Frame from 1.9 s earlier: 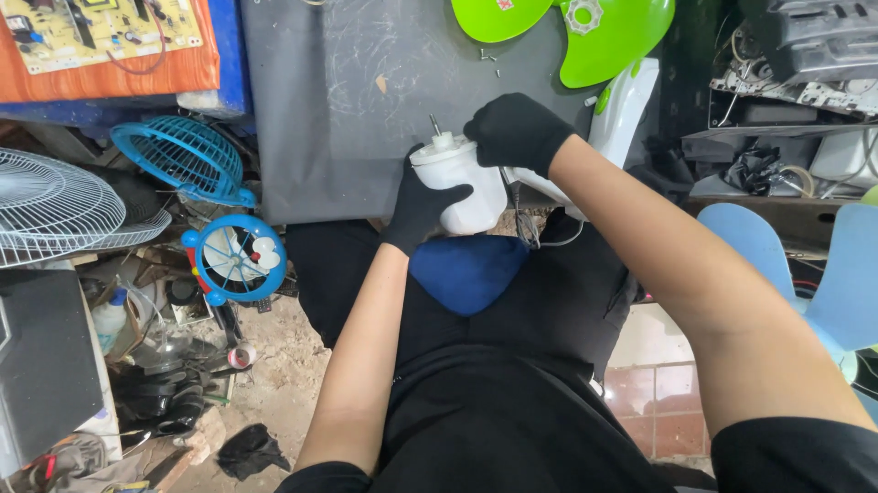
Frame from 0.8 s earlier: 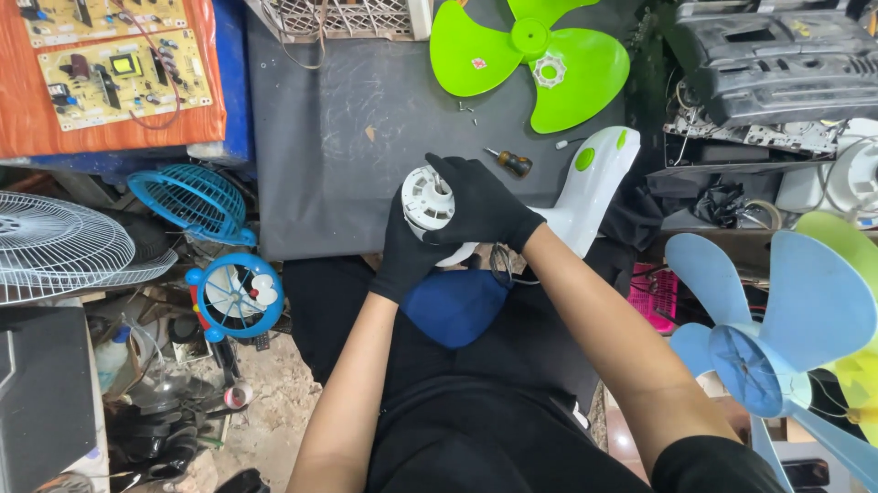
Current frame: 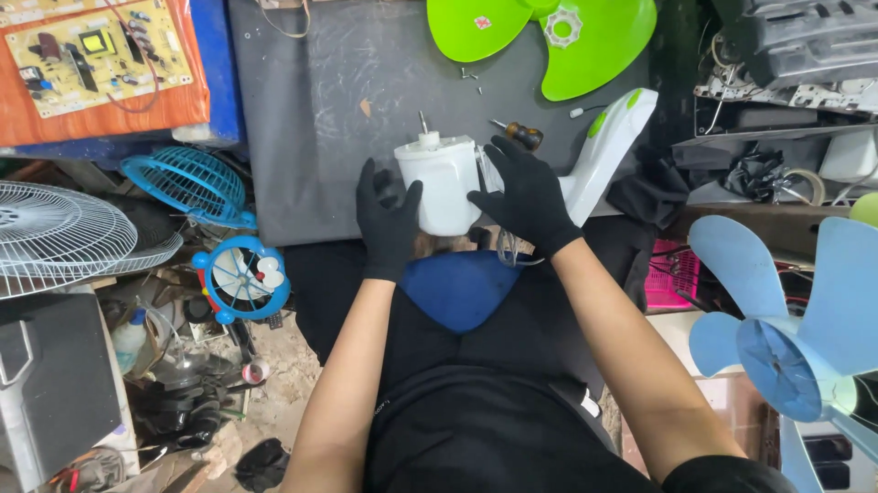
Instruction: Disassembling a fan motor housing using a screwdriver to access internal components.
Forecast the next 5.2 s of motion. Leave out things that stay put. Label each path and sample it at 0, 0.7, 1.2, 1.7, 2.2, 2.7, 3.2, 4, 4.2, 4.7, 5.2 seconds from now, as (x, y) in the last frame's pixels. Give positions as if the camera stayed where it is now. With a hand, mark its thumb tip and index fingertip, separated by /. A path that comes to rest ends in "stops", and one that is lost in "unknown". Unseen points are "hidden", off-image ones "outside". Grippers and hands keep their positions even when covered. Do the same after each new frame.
white fan motor housing with stand: (444, 185) (448, 188) (453, 191) (463, 183) (459, 185) (455, 183) (454, 182) (458, 180) (453, 181) stops
stubby amber-handled screwdriver: (520, 133) (520, 133) (516, 132) (504, 156) (494, 163) (490, 177) (481, 172) (475, 166) stops
left hand: (421, 183)/(369, 160) (441, 155)/(419, 110) (451, 154)/(436, 121) (467, 158)/(446, 123) (484, 139)/(483, 131) (457, 148)/(452, 131) (461, 145)/(457, 134) stops
right hand: (468, 191)/(484, 143) (475, 187)/(484, 146) (511, 150)/(525, 130) (487, 169)/(500, 152) (481, 173)/(489, 154) (488, 190)/(496, 182) (479, 192)/(489, 180) (479, 152)/(470, 181) (466, 168)/(482, 174) (464, 155)/(472, 171) (467, 181)/(490, 166)

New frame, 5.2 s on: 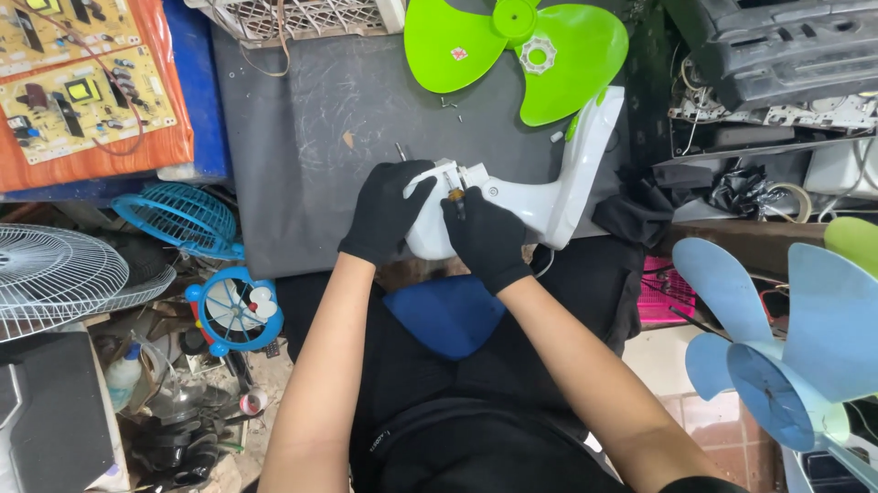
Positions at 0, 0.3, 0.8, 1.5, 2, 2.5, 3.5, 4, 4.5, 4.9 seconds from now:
stubby amber-handled screwdriver: (456, 197) (462, 195) (463, 185) (457, 189) (452, 190) (458, 182) (452, 176) (460, 181) (461, 189) (458, 208)
left hand: (439, 175)/(435, 164) (439, 179)/(432, 166) (427, 175)/(424, 180) (435, 173)/(426, 181) (441, 174)/(427, 179) (445, 175)/(442, 163) (441, 178)/(448, 160) (430, 184)/(433, 167) (412, 185)/(391, 160) (420, 182)/(387, 162)
right hand: (449, 213)/(472, 196) (455, 201)/(474, 204) (453, 178)/(461, 202) (448, 202)/(467, 209) (443, 201)/(460, 212) (446, 182)/(467, 197) (450, 164)/(470, 200) (451, 180)/(474, 218) (461, 189)/(474, 215) (452, 211)/(472, 222)

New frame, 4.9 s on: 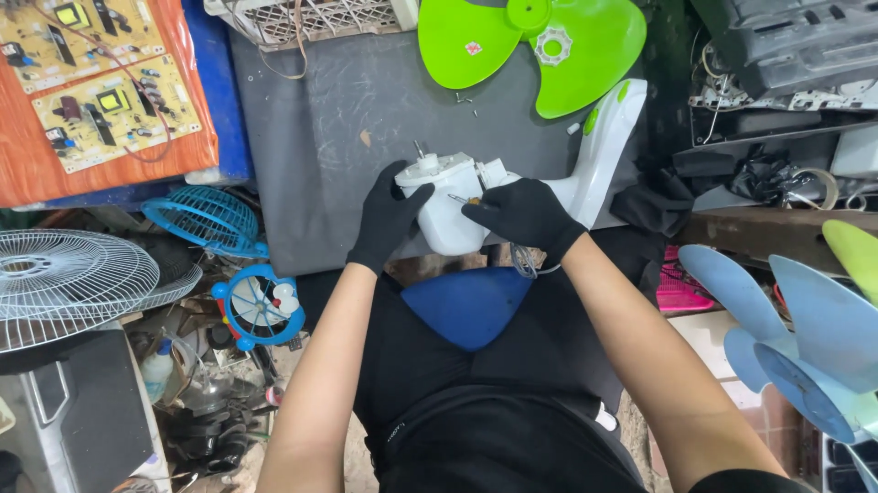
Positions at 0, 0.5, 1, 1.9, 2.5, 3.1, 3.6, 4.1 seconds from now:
stubby amber-handled screwdriver: (472, 201) (480, 184) (469, 183) (474, 168) (475, 175) (477, 181) (531, 128) (530, 135)
left hand: (434, 178)/(401, 158) (454, 184)/(390, 148) (465, 206)/(391, 147) (477, 211)/(386, 152) (474, 222)/(389, 156) stops
right hand: (466, 205)/(486, 214) (468, 185)/(488, 214) (459, 188)/(478, 207) (467, 164)/(477, 205) (461, 165)/(468, 205) (467, 182)/(486, 202) (529, 132)/(543, 129) outside

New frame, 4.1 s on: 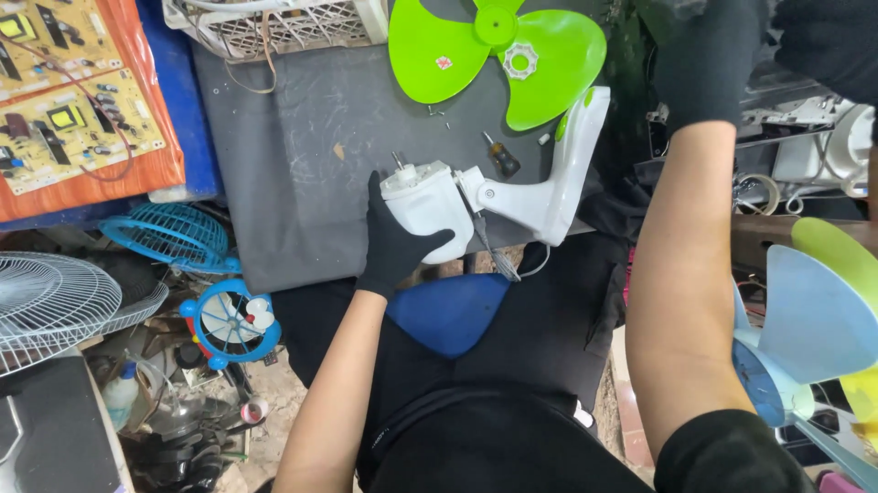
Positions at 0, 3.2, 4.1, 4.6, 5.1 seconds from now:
green-handled flathead screwdriver: hidden hidden (481, 207) (473, 199) (468, 186)
left hand: (449, 235)/(373, 173) (453, 230)/(373, 167) (437, 211)/(381, 169) (429, 197)/(368, 155) (456, 191)/(365, 161)
right hand: (665, 18)/outside (556, 37)/(559, 15) (472, 193)/(469, 174) (479, 193)/(477, 202) (473, 196)/(473, 203)

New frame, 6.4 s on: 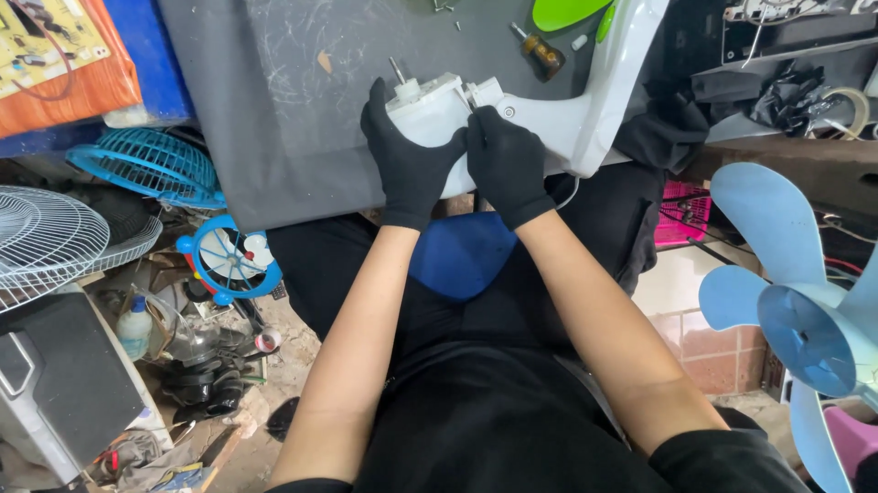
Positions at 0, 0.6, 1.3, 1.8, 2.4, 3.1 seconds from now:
left hand: (461, 131)/(381, 83) (463, 134)/(381, 86) (466, 136)/(376, 84) (475, 148)/(350, 96) (472, 142)/(361, 86) (469, 148)/(361, 92)
right hand: (476, 125)/(478, 135) (475, 119)/(475, 125) (471, 106)/(472, 119) (479, 113)/(478, 130) (473, 112)/(478, 120) (484, 109)/(494, 120)

